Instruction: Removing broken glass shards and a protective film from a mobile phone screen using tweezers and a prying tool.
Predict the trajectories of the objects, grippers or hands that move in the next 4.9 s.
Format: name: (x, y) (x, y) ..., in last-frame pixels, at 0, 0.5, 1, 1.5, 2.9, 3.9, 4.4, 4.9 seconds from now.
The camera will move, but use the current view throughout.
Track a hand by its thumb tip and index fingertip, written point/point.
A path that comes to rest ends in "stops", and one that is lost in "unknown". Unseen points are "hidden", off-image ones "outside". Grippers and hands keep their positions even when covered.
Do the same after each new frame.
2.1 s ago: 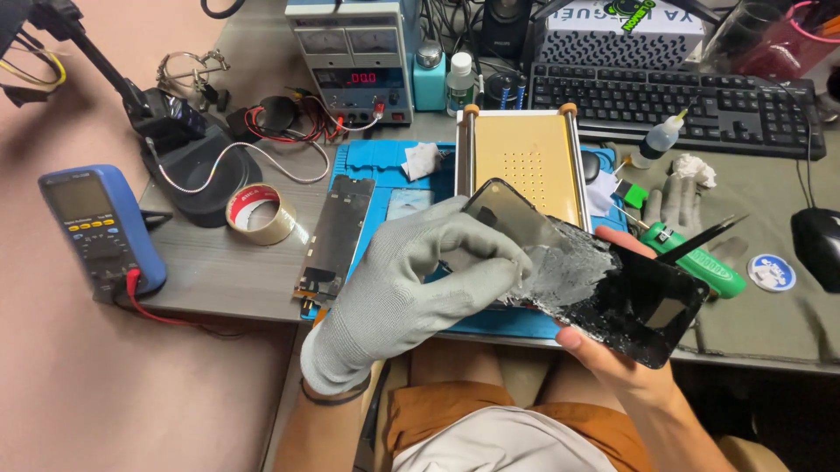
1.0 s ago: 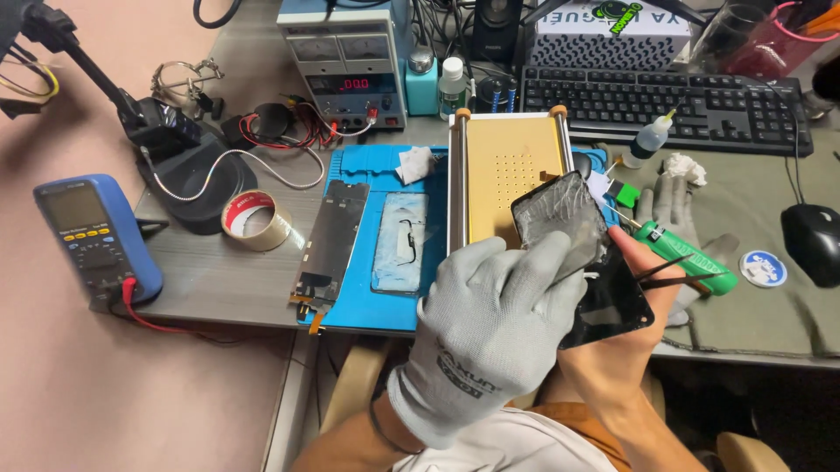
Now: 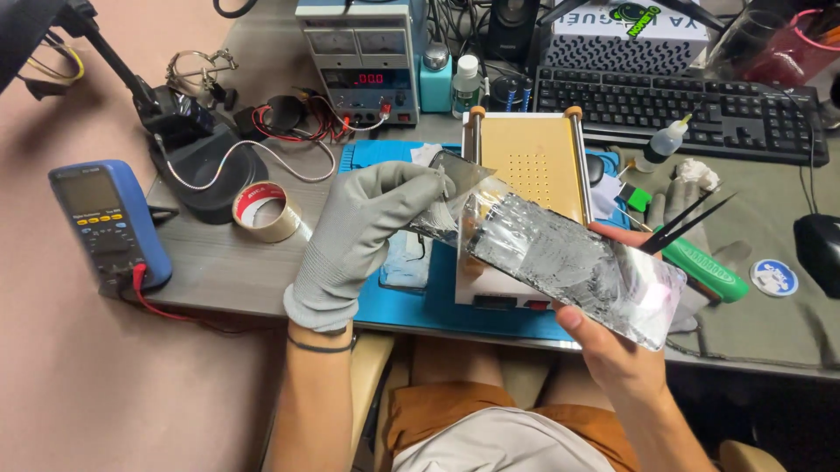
cracked black phone screen with orange flex cable: (571, 269) (555, 268) (559, 277) (559, 279) (670, 318) (672, 326) stops
clear protective film with broken glass: (458, 194) (431, 189) (396, 177) (372, 169) (409, 239) (410, 238) (438, 245) (438, 245)
black tweezers: (680, 226) (663, 227) (664, 235) (661, 239) (782, 295) (789, 304) stops
left hand: (438, 181)/(441, 183) (415, 175)/(418, 173) (395, 163)/(397, 179) (350, 192)/(381, 161) (418, 226)/(409, 224) (386, 217)/(413, 217) (397, 180)/(418, 181) (404, 177)/(417, 172)
right hand: (571, 312)/(602, 231) (550, 312)/(589, 237) (553, 320)/(591, 244) (554, 323)/(591, 244) (635, 342)/(664, 342) (627, 338)/(647, 365) stops

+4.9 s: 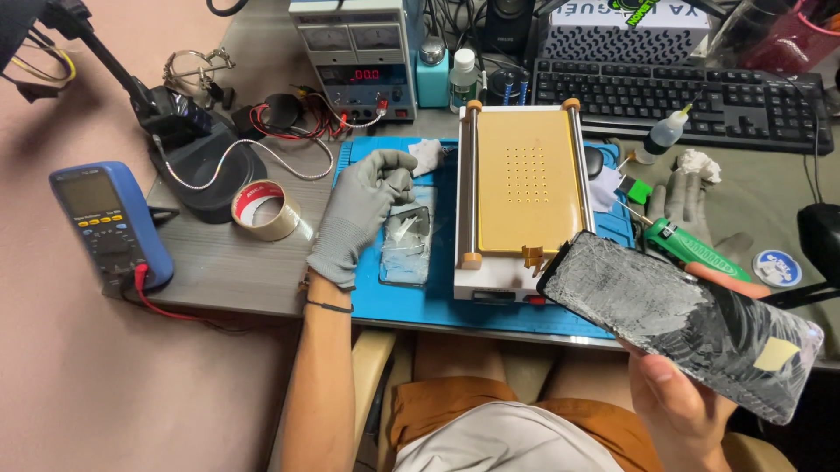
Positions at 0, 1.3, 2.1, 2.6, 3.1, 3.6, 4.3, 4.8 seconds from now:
cracked black phone screen with orange flex cable: (679, 324) (673, 166) (690, 156) (677, 168) (682, 181) (674, 192) (634, 202) (595, 168)
black tweezers: (801, 296) (711, 123) (729, 119) (739, 125) (748, 133) (754, 141) (740, 146) (656, 115)
left hand: (403, 172)/(416, 167) (440, 152)/(430, 157) (472, 175)/(464, 199) (449, 160)/(486, 145) (470, 168)/(480, 151) (439, 158)/(456, 154) (444, 163)/(486, 154) (452, 174)/(501, 177)
right hand: (633, 331)/(651, 362) (628, 189)/(618, 180) (639, 178)/(636, 168) (654, 196)/(643, 149) (665, 213)/(649, 156) (669, 228)/(652, 164) (614, 237)/(638, 169) (596, 206)/(613, 184)

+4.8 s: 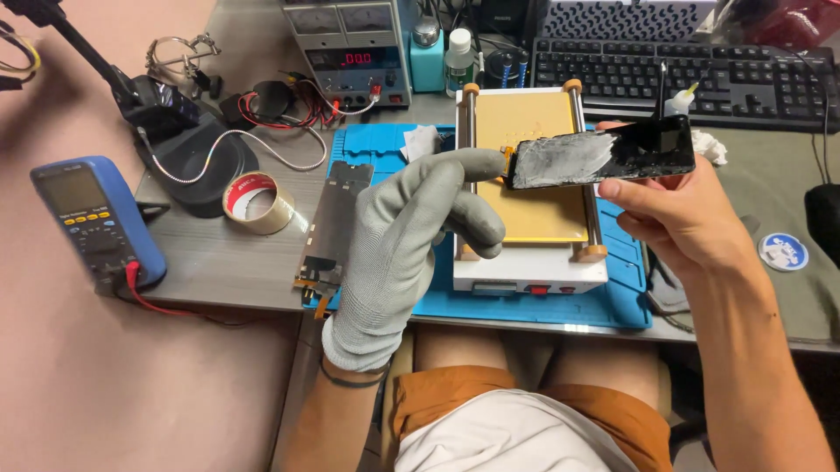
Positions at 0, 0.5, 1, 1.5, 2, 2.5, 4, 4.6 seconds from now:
cracked black phone screen with orange flex cable: (600, 155) (588, 193) (587, 212) stops
black tweezers: (661, 94) (632, 133) (624, 153) (628, 191) (633, 244) (608, 242) stops
left hand: (448, 164)/(499, 165) (440, 148)/(515, 153) (457, 159)/(525, 157) (482, 176)/(541, 165) (500, 194)/(553, 170) (502, 193)/(560, 194) (511, 195)/(567, 179) (513, 197)/(566, 179)
right hand: (598, 192)/(616, 169) (601, 239)/(592, 161) (597, 274)/(592, 172) (715, 175)/(656, 161) (661, 265)/(655, 227) (629, 275)/(641, 260) (636, 270)/(644, 259) (637, 278)/(646, 261)

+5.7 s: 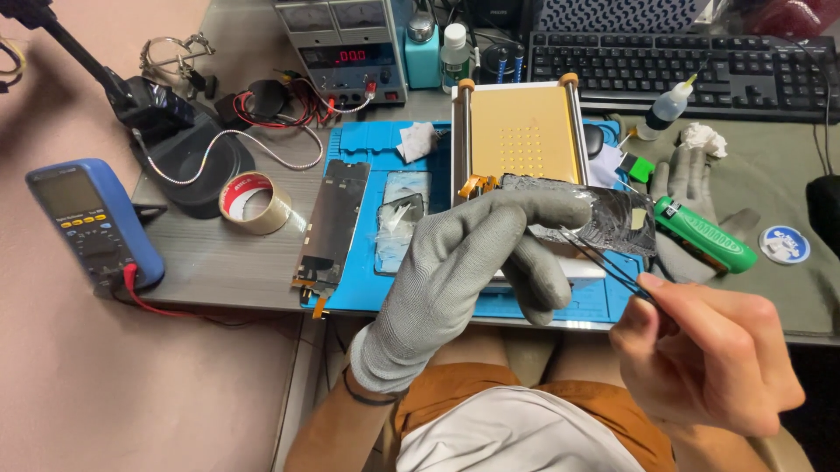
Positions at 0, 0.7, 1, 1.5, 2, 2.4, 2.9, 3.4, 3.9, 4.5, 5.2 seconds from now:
black tweezers: (617, 271) (607, 274) (609, 274) (633, 274) (634, 270) (629, 275) (650, 260) (666, 256) (650, 246) (644, 256) (632, 272)
left hand: (516, 211)/(581, 212) (521, 210)/(577, 229) (518, 211)/(574, 231) (517, 202)/(573, 203) (517, 210)/(583, 214) (532, 220)/(589, 216) (537, 225)/(591, 215) (535, 223)/(584, 215) (541, 231)/(573, 219) (528, 228)/(562, 231) (536, 229)/(554, 236)
right hand: (647, 296)/(659, 282) (653, 304)/(664, 284) (650, 287)/(652, 281) (658, 280)/(654, 282) (659, 290)/(673, 278) (657, 285)/(667, 282) (682, 275)/(681, 279) (698, 274)/(695, 275) (664, 264)/(660, 273) (664, 271)/(658, 286) (663, 288)/(657, 286)

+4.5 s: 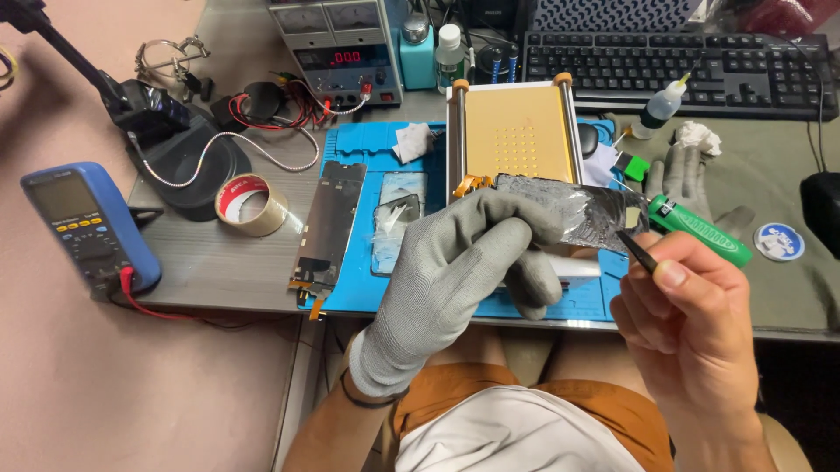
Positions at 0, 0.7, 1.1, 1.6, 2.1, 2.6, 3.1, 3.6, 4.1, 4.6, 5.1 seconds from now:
black tweezers: (639, 253) (627, 269) (633, 287) (629, 300) (619, 310) (589, 290) (615, 287) (619, 284) (588, 269) (612, 278) (559, 233)
left hand: (522, 226)/(556, 229) (531, 226)/(548, 234) (519, 228)/(542, 214) (528, 244)/(553, 220) (548, 267)/(555, 257) (500, 229)/(505, 232) (381, 172)/(398, 167) (394, 178)/(406, 175) (388, 165)/(401, 161) (586, 294)/(601, 246) (546, 236)/(507, 139)
right hand: (658, 268)/(653, 283) (658, 285)/(652, 282) (661, 313)/(677, 294) (633, 313)/(663, 295) (607, 309)/(627, 291) (593, 293)/(611, 283) (626, 292)/(643, 285) (633, 291)/(647, 282) (598, 278)/(604, 265) (582, 269)/(576, 251) (578, 243)/(570, 231)

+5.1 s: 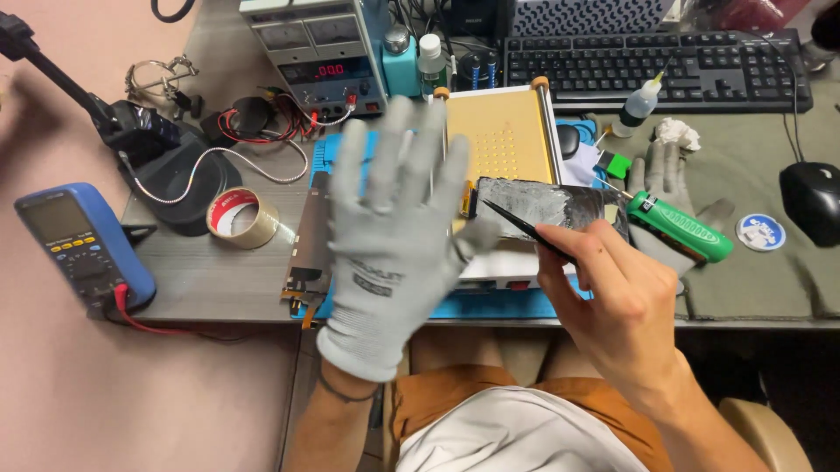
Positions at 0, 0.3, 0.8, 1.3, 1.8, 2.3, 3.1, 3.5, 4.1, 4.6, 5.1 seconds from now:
black tweezers: (532, 232) (524, 227) (522, 229) (535, 236) (603, 190) (608, 184) (599, 375) hidden hidden hidden hidden
left hand: (514, 235)/(473, 144) (537, 268)/(554, 225) (393, 164)/(393, 135) (340, 141)/(368, 113) (376, 151)/(411, 169) (420, 166)/(440, 186) (419, 169)/(434, 184) (425, 170)/(443, 186) (407, 170)/(424, 181) (403, 169)/(421, 182) (390, 169)/(411, 182)
right hand: (551, 242)/(541, 230) (554, 242)/(544, 236) (552, 239)/(542, 236) (563, 247)/(551, 240) (621, 243)/(581, 227) (617, 246)/(586, 221) (586, 384)/(587, 391) (561, 361)/(574, 353) (548, 340)/(554, 357) (548, 337)/(553, 344) (517, 369)/(526, 364)

